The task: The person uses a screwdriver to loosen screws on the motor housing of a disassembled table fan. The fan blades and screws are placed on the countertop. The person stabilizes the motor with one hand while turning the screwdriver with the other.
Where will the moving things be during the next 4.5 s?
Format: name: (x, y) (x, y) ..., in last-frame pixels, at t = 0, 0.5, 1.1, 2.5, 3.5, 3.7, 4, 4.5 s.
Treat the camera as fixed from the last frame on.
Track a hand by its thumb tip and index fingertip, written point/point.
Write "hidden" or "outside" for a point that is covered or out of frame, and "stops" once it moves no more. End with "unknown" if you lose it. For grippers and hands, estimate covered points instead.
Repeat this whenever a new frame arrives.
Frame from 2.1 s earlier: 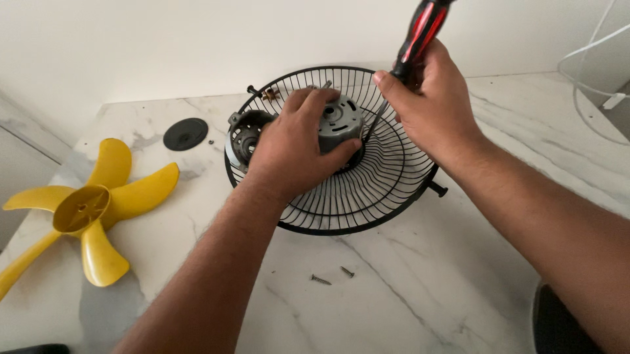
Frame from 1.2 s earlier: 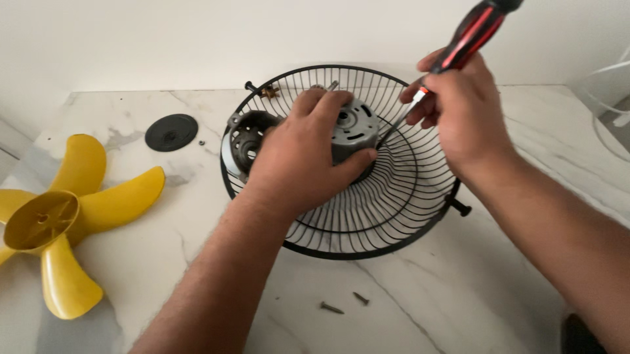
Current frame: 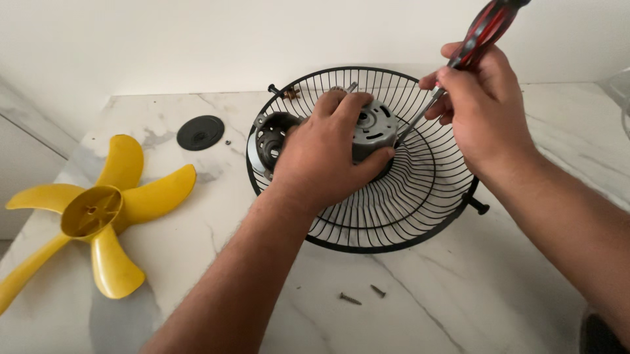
red and black screwdriver: (459, 63) (461, 60) (466, 60) (468, 65) stops
right hand: (447, 71)/(448, 54) (446, 67)/(447, 58) (448, 68)/(456, 59) (460, 76)/(458, 53) (462, 81)/(466, 52) (461, 85)/(464, 53) (445, 83)/(463, 57) (456, 83)/(462, 51)

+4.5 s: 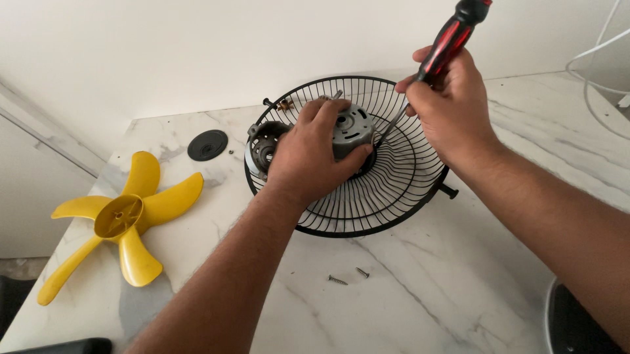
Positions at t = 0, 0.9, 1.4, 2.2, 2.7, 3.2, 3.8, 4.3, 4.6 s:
right hand: (417, 84)/(420, 56) (404, 80)/(419, 63) (405, 80)/(421, 64) (405, 82)/(430, 48) (406, 79)/(431, 47) (401, 78)/(429, 47) (410, 74)/(430, 53) (413, 77)/(429, 56) (402, 83)/(430, 51)

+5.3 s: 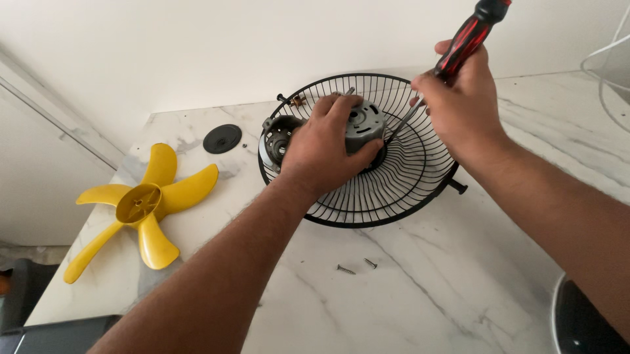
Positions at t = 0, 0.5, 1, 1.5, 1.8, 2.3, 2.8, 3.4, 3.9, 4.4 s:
right hand: (418, 77)/(440, 46) (427, 75)/(439, 52) (434, 74)/(446, 51) (422, 78)/(441, 59) (412, 78)/(432, 63) (414, 78)/(440, 61) (421, 72)/(442, 64) (455, 66)/(450, 54) (462, 58)/(451, 48) (462, 58)/(452, 43)

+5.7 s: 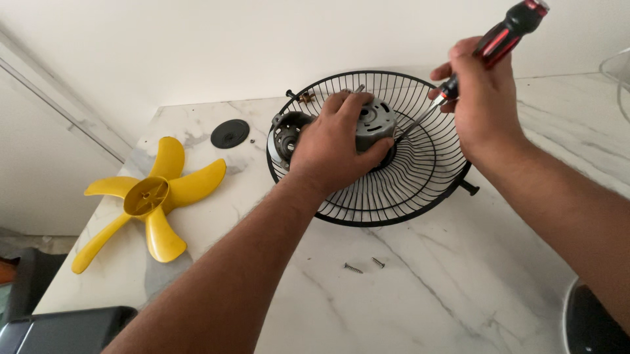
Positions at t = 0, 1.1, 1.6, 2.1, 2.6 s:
red and black screwdriver: (465, 75) (455, 72) (459, 74) (453, 76) (451, 72)
right hand: (462, 52)/(461, 50) (455, 67)/(464, 48) (475, 69)/(470, 44) (458, 67)/(460, 45) (452, 72)/(461, 50)

